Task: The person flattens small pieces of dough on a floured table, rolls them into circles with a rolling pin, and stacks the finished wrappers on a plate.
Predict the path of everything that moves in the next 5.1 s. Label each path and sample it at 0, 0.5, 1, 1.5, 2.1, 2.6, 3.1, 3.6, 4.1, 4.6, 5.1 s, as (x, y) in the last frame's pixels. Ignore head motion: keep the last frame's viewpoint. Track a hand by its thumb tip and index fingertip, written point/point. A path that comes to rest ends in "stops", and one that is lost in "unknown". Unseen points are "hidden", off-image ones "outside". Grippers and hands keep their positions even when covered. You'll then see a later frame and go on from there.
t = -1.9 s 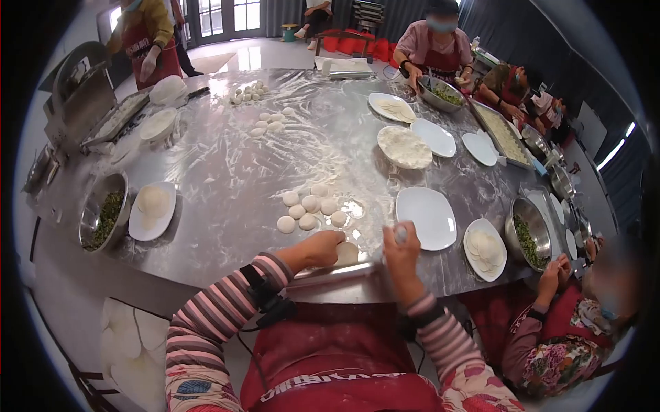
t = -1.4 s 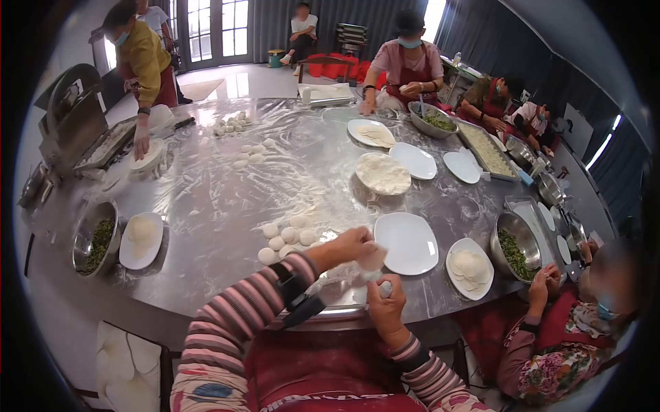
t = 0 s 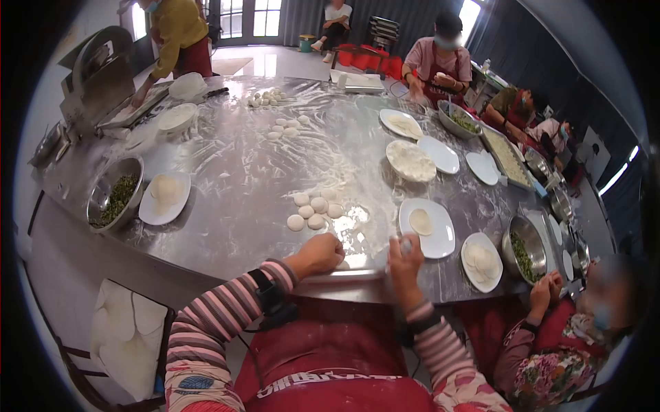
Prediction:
steel rolling pin with handle: (345, 277) (344, 270) (359, 287) (341, 269) (348, 283) (348, 280) (345, 276) (345, 270) (343, 267) (341, 264) (361, 280)
round dough piece: hidden hidden (373, 238) (344, 256) (351, 261) (353, 262) (350, 261) (352, 256) (351, 254) (349, 251) (406, 234)
left hand: (339, 257)/(339, 255) (339, 255)/(337, 254) (374, 230)/(370, 227) (341, 250)/(341, 247) (345, 254)/(343, 253) (348, 255)/(345, 253) (349, 253)/(344, 251) (351, 251)/(348, 249) (350, 248)/(349, 248) (346, 250)/(344, 248) (407, 223)/(405, 224)
right hand: (390, 237)/(398, 238) (388, 231)/(396, 231) (395, 263)/(404, 264) (385, 233)/(394, 233) (392, 247)/(400, 247) (392, 242)/(401, 241) (391, 239)/(399, 238) (388, 230)/(396, 230) (388, 225)/(396, 225) (384, 221)/(393, 220) (396, 256)/(407, 255)

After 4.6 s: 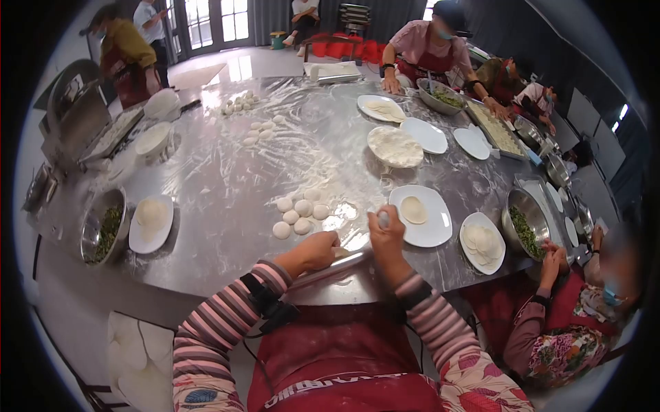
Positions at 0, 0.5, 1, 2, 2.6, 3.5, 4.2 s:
steel rolling pin with handle: (332, 269) (353, 285) (348, 287) (343, 284) (332, 275) (331, 272) (345, 288)
round dough piece: (341, 251) (397, 226) (417, 218) stops
round dough piece: (320, 211) (320, 211) (326, 228) (341, 266) hidden hidden (345, 265)
left hand: (336, 252)/(334, 250) (397, 216)/(395, 216) (330, 213)/(328, 206) (336, 260)/(333, 256) (337, 255)/(333, 250) (342, 256)/(335, 253) (337, 261)/(331, 258)
right hand: (371, 218)/(381, 216) (388, 254)/(399, 252) (387, 253)/(398, 252) (379, 239)/(388, 239) (370, 219)/(380, 214) (369, 220)/(379, 217) (380, 241)/(392, 237)

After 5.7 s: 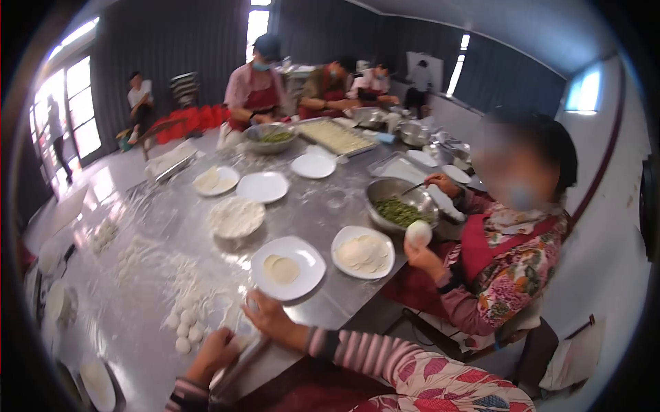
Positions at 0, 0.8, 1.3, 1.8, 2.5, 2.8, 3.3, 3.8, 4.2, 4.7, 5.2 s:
steel rolling pin with handle: (239, 363) (251, 370) (248, 379) (248, 376) (258, 381) (262, 374) (247, 376) (248, 375) (250, 375) (250, 376) (245, 370)
round dough piece: (240, 342) (254, 342) (246, 352) (247, 352) (302, 268) stops
round dough piece: hidden (183, 306) (183, 306) hidden hidden hidden (240, 350) (241, 353) stops
left hand: (239, 343)/(234, 344) (233, 339)/(234, 337) (231, 347)/(231, 345) (233, 347)/(231, 348) (198, 303)/(195, 299) (191, 302)/(190, 300) (241, 343)/(237, 339) (236, 350)/(233, 348) (235, 349)/(233, 348) (236, 353)/(234, 350) (237, 347)/(235, 346)
right hand: (245, 312)/(244, 303) (259, 316)/(264, 310) (257, 325)/(263, 317) (259, 326)/(267, 321) (270, 333)/(275, 325) (268, 331)/(275, 323) (260, 330)/(265, 322) (252, 322)/(258, 315) (256, 321)/(263, 314) (258, 320)/(266, 316) (253, 316)/(259, 311)

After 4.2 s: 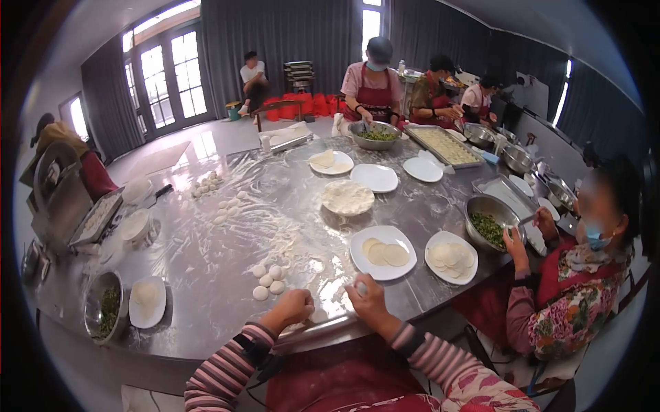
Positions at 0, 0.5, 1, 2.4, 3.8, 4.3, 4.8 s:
left hand: (311, 308)/(309, 307) (310, 312)/(309, 309) (314, 307)/(312, 306) (315, 309)/(312, 309) (310, 301)/(310, 300) (313, 302)/(312, 300) (327, 293)/(325, 295)
right hand: (345, 286)/(354, 281) (347, 285)/(355, 283) (343, 281)/(350, 277) (342, 282)/(351, 275) (348, 288)/(357, 284) (349, 287)/(357, 285) (351, 297)/(359, 294)

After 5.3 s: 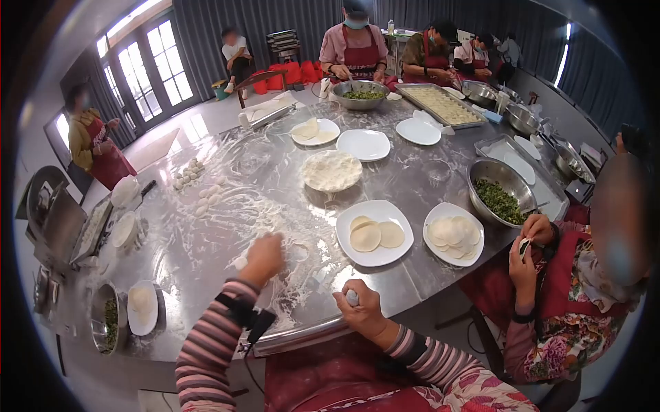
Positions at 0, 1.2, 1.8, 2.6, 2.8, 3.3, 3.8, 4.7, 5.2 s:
steel rolling pin with handle: (301, 337) (302, 319) (302, 329) (299, 336) (292, 320) (294, 320) (291, 314) (299, 338) (294, 318)
round dough piece: hidden hidden (307, 307) (302, 305) hidden hidden hidden (289, 311) (297, 303)
left hand: (282, 252)/(280, 244) (305, 299)/(301, 296) (300, 302)/(297, 301) (293, 304)/(292, 302) (297, 299)/(295, 296) (304, 296)/(299, 296) (300, 295)/(298, 292) (280, 310)/(274, 307) (291, 302)/(290, 302)
right hand: (336, 294)/(345, 289) (321, 269)/(333, 264) (327, 277)/(336, 270) (327, 286)/(336, 277) (311, 265)/(320, 256) (312, 263)/(319, 257) (309, 256)/(316, 253) (341, 297)/(349, 296) (318, 266)/(325, 262)

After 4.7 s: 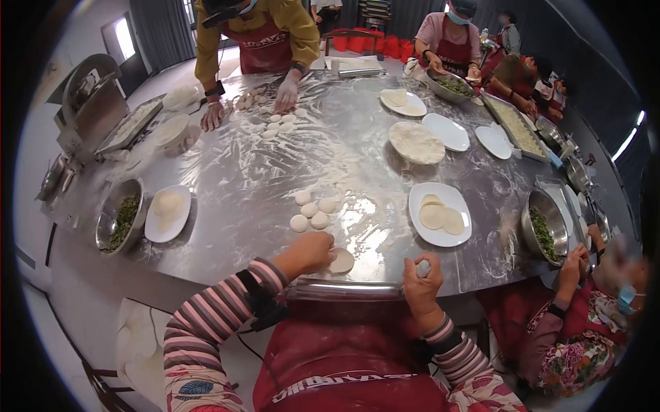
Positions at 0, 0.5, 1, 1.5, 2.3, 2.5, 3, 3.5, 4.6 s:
steel rolling pin with handle: (349, 291) (352, 269) (349, 267) (349, 267) (350, 270) (350, 268) (352, 270) (366, 291) (350, 268)
round dough piece: (340, 261) (351, 256) (361, 251) (360, 251) (359, 252) (359, 253) (359, 254) (435, 214) (435, 214)
round dough piece: (327, 205) (327, 205) (327, 205) (327, 205) (327, 205) (327, 205) (327, 205) (327, 205) (345, 255)
left hand: (335, 256)/(328, 252) (350, 252)/(346, 252) (356, 247)/(353, 244) (357, 244)/(353, 242) (353, 246)/(352, 245) (357, 246)/(355, 243) (353, 252)/(350, 250) (403, 202)/(399, 198) (350, 250)/(350, 249)
right hand: (405, 262)/(416, 263) (397, 224)/(406, 223) (395, 219)/(405, 217) (392, 216)/(403, 215) (394, 219)/(404, 219) (395, 220)/(404, 219) (397, 225)/(408, 223) (406, 262)/(418, 261) (393, 221)/(402, 219)

